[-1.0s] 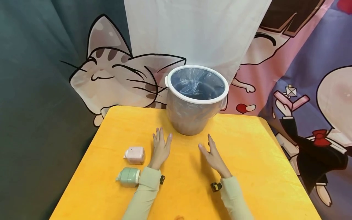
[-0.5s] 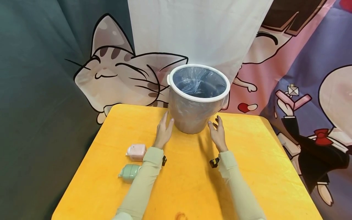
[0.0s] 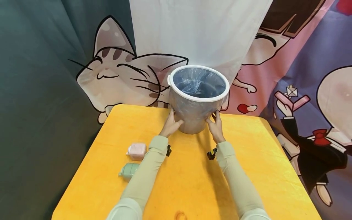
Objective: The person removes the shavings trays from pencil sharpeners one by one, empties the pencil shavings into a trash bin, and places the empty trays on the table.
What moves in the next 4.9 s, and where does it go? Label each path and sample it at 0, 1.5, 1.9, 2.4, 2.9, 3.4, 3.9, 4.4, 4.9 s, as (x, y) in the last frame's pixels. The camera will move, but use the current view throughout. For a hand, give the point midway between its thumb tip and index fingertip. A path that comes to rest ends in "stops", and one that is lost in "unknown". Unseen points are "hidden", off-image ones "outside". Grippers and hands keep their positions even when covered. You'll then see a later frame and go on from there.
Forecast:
gray trash bin with white rim and liner: (197, 99) (195, 103) (196, 109) (194, 114) (196, 116) stops
left hand: (177, 112) (177, 116) (177, 123) (174, 128) (174, 131) (173, 132) (173, 132) (171, 137) (162, 147)
right hand: (211, 113) (207, 118) (208, 126) (206, 134) (208, 137) (208, 137) (209, 138) (210, 142) (196, 154)

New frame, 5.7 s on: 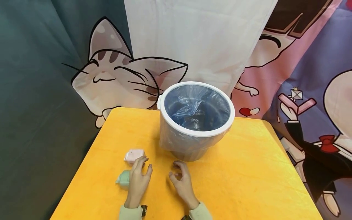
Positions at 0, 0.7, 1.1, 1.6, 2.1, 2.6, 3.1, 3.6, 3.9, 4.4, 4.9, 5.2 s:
green pencil sharpener: (128, 179) (130, 178) (130, 176) (132, 171) stops
translucent gray shavings tray: hidden hidden hidden hidden hidden hidden hidden (146, 175) (148, 175) (156, 175) (166, 174) (173, 174)
left hand: (149, 163) (134, 173) (131, 173) (132, 167) stops
right hand: (171, 168) (148, 183) (142, 182) (137, 173) (137, 176) (138, 175) (138, 176) (147, 177) (149, 177) (157, 176) (168, 176) (176, 175)

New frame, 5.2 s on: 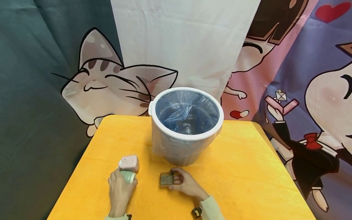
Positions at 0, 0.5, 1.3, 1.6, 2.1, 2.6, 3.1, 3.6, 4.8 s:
translucent gray shavings tray: (167, 179) (178, 176) (190, 174) (195, 171) (200, 169) (206, 164) (212, 160) (218, 158) (227, 145)
left hand: (125, 176) (128, 171) (137, 138) (143, 125) (155, 118) stops
right hand: (170, 180) (181, 178) (194, 175) (199, 172) (204, 169) (210, 165) (217, 159) (223, 158) (234, 146)

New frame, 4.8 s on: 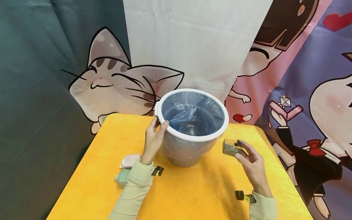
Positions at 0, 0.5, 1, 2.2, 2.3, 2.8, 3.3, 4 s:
translucent gray shavings tray: (231, 148) (236, 140) (237, 132) (224, 118) (223, 117) (217, 113) (211, 111) (208, 110)
right hand: (238, 149) (244, 141) (245, 133) (232, 116) (231, 115) (224, 113) (217, 111) (212, 110)

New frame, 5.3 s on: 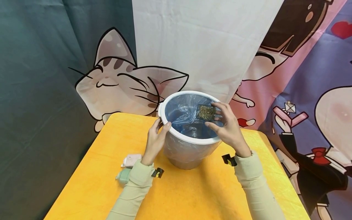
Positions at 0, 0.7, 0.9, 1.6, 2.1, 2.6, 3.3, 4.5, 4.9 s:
right hand: (208, 114) (207, 115) (207, 115) (206, 116) (206, 116) (205, 118) (203, 120) (205, 120) (207, 119)

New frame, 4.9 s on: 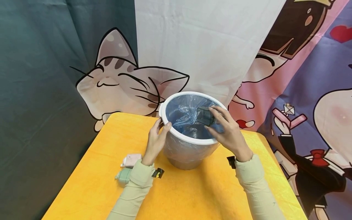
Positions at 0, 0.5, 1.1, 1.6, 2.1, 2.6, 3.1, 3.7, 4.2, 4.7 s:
translucent gray shavings tray: (206, 116) (208, 116) (211, 116) (216, 118) (223, 122) (228, 124) (230, 125) (234, 128) (240, 130) (242, 133)
right hand: (208, 120) (211, 119) (217, 118) (222, 119) (229, 121) (234, 124) (237, 125) (240, 128) (248, 132) (249, 136)

